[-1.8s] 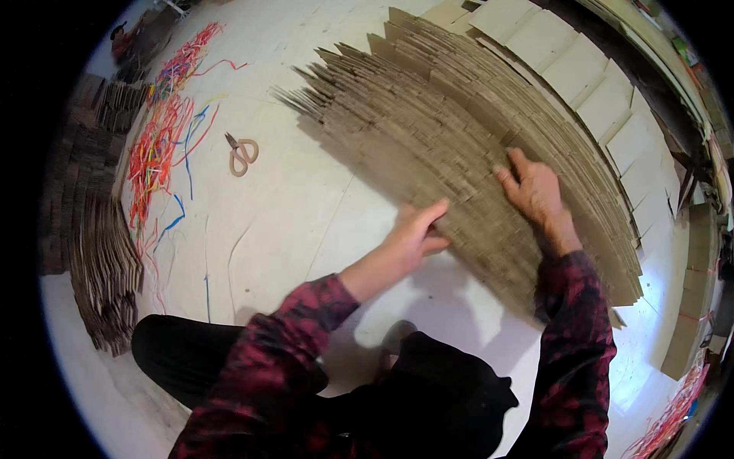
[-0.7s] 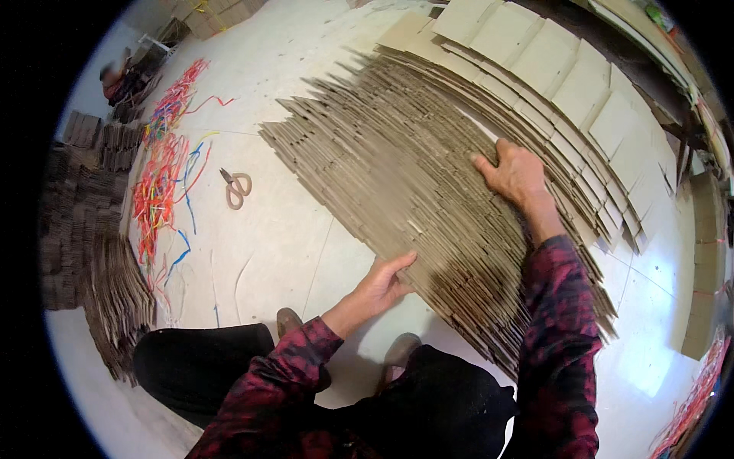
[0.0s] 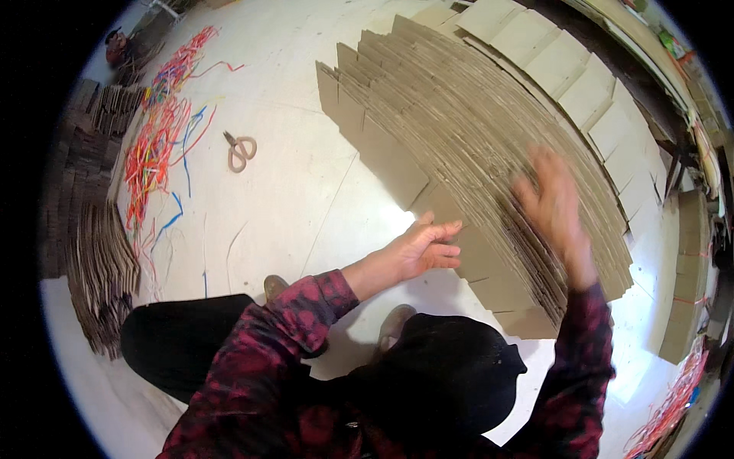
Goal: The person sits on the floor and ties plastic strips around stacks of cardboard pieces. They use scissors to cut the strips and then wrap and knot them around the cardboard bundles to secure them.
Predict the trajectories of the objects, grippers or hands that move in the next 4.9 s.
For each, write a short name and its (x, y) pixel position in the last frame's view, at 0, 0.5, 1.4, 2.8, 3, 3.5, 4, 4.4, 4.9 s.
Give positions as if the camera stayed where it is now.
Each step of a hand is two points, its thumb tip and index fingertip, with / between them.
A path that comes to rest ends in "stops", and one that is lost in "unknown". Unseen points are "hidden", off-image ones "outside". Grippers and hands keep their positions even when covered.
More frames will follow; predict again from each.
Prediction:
bundle of brown slotted cardboard sheets: (487, 172) (477, 173) (375, 169) (369, 167) (377, 161) (391, 158) (391, 159) (384, 170) (387, 148)
left hand: (454, 222)/(431, 216) (303, 168)/(306, 161) (307, 81)/(314, 82) (318, 92)/(315, 102) (321, 85)/(323, 88) (333, 79)/(346, 72) (343, 75)/(344, 82) (310, 89)/(310, 93) (326, 60)/(339, 52)
right hand: (517, 181)/(532, 147) (472, 292)/(489, 260) (465, 290)/(478, 278) (466, 288)/(475, 252) (484, 244)/(505, 216) (470, 233)/(495, 210) (476, 238)/(489, 213) (495, 191)/(507, 174) (481, 202)/(499, 179)

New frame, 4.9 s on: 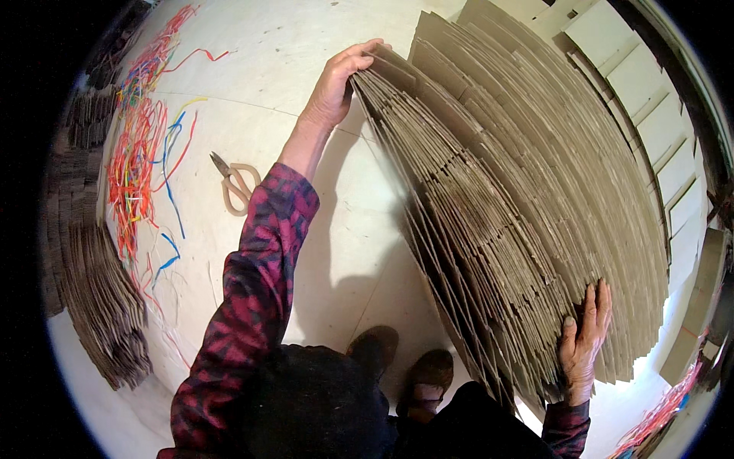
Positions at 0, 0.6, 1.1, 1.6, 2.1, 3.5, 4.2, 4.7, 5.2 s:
bundle of brown slotted cardboard sheets: (476, 235) (497, 240) (478, 269) (500, 246) (508, 233) (496, 214) (517, 226) (498, 245) (458, 273)
left hand: (368, 58)/(383, 41) (419, 48)/(409, 50) (347, 107)/(350, 117) (429, 65)/(429, 77) (419, 47)/(424, 46) (408, 25)/(420, 19) (451, 40)/(461, 30) (399, 59)/(403, 70) (531, 241)/(542, 195)
right hand: (571, 315)/(593, 285) (570, 325)/(594, 293) (600, 290)/(614, 267) (583, 312)/(596, 285) (603, 282)/(617, 257) (607, 255)/(620, 231) (595, 272)/(618, 241) (588, 290)/(603, 265) (554, 316)/(570, 289)

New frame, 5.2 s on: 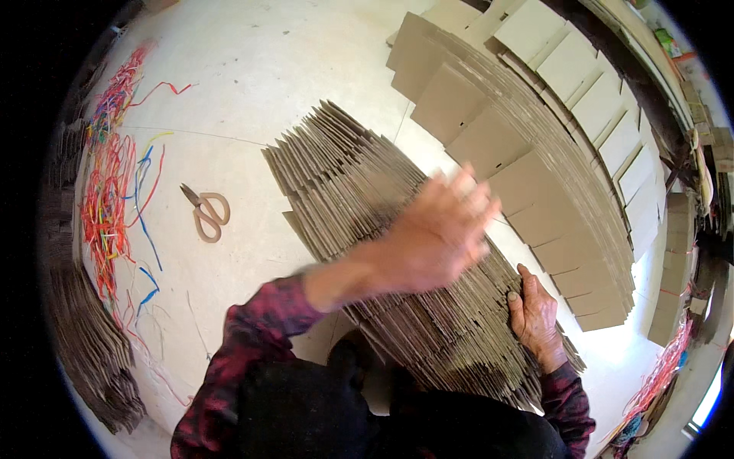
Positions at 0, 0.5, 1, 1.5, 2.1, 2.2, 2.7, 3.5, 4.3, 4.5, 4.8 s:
bundle of brown slotted cardboard sheets: (413, 270) (410, 261) (409, 257) (407, 254) (413, 259) (411, 261) (408, 251) (412, 252) (423, 266) (423, 265) (418, 261)
stack of brown slotted cardboard sheets: (533, 161) (533, 161) (526, 163) (520, 157) (522, 160) (519, 159) (512, 153) (526, 151) (536, 156) stops
left hand: (467, 226)/(472, 185) (481, 266)/(489, 233) (481, 262)/(484, 237) (481, 264)/(485, 237) (480, 263)/(486, 237) (480, 263)/(484, 238) (482, 264)/(479, 244) (482, 242)/(476, 218) stops
right hand: (511, 295)/(522, 267) (550, 225)/(573, 199) (548, 248)/(558, 228) (551, 222)/(551, 208) (554, 228)/(565, 206) (553, 227)/(570, 200) (502, 238)/(505, 202) (548, 215)/(567, 185) (568, 227)/(578, 223) (571, 218)/(582, 209) (567, 227)/(588, 205)

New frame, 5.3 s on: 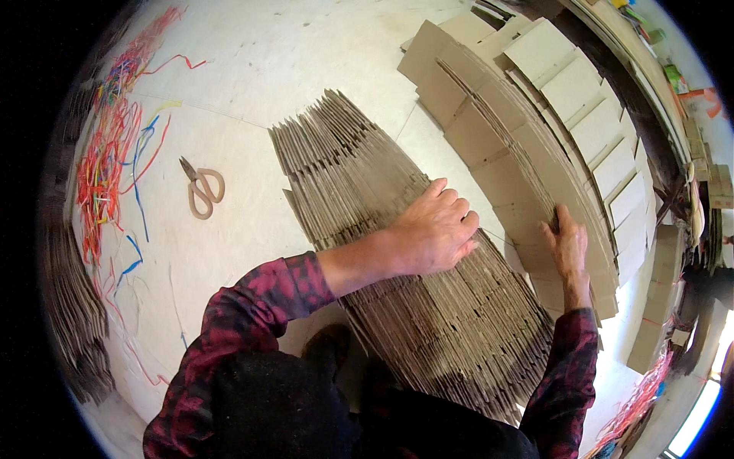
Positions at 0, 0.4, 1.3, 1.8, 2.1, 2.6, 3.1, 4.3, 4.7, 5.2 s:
bundle of brown slotted cardboard sheets: (407, 252) (403, 253) (404, 250) (404, 251) (406, 253) (406, 249) (401, 255) (443, 294) (474, 316) (462, 306)
stack of brown slotted cardboard sheets: (522, 166) (519, 162) (525, 166) (526, 175) (524, 170) (514, 151) (489, 157) hidden hidden hidden
left hand: (469, 245)/(467, 224) (469, 247)/(468, 225) (468, 248)/(467, 225) (469, 249)/(471, 224) (470, 248)/(469, 223) (468, 251)/(469, 225) (469, 248)/(465, 228) (443, 277)/(488, 243) (372, 325)/(424, 321) (418, 311)/(450, 287)
right hand: (543, 227)/(555, 215) (544, 210)/(558, 192) (552, 215)/(563, 193) (553, 227)/(569, 201) (546, 232)/(562, 206) (537, 184)/(558, 145) (523, 219)/(537, 165) (531, 290)/(537, 280) (531, 277)/(536, 263) (538, 256)/(548, 250)

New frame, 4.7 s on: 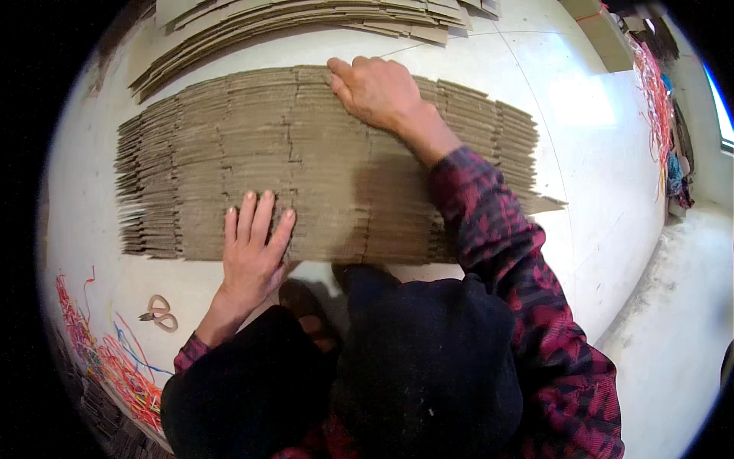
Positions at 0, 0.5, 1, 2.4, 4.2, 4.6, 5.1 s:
bundle of brown slotted cardboard sheets: (327, 166) (305, 172) (323, 186) (233, 258) (229, 192) (231, 212) (287, 163)
left hand: (280, 264)/(287, 219) (273, 219)/(259, 178) (271, 230)/(253, 190) (281, 229)/(264, 224) (283, 212)/(258, 172) (294, 295)/(291, 276) (291, 250)/(284, 212)
right hand: (329, 84)/(332, 70) (319, 65)/(332, 50) (314, 65)/(327, 48) (398, 153)/(362, 140) (313, 101)/(323, 78) (308, 104)/(312, 78) (278, 86)/(296, 73)

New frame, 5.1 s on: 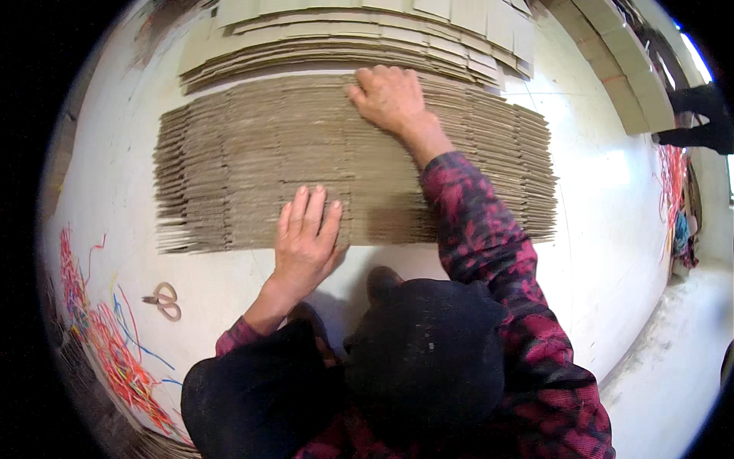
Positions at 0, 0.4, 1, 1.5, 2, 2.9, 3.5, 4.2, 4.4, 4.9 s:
bundle of brown slotted cardboard sheets: (350, 161) (392, 154) (303, 136) (308, 136) (305, 144) (312, 155) (321, 145) (274, 134) (294, 129) (298, 129)
left hand: (335, 246)/(339, 205) (337, 241)/(346, 201) (366, 208)/(368, 173) (277, 116)/(245, 83) (158, 152)/(160, 143) (168, 110)/(172, 100) (223, 108)/(205, 81) (354, 229)/(339, 192) (349, 189)/(338, 157) (334, 187)/(331, 160)
right hand: (352, 89)/(369, 83) (355, 93)/(369, 71) (384, 72)/(386, 54) (390, 63)/(393, 49) (390, 64)/(392, 48) (390, 65)/(395, 49) (391, 66)/(393, 49) (385, 60)/(394, 46) (400, 58)/(404, 41) (390, 65)/(394, 47)

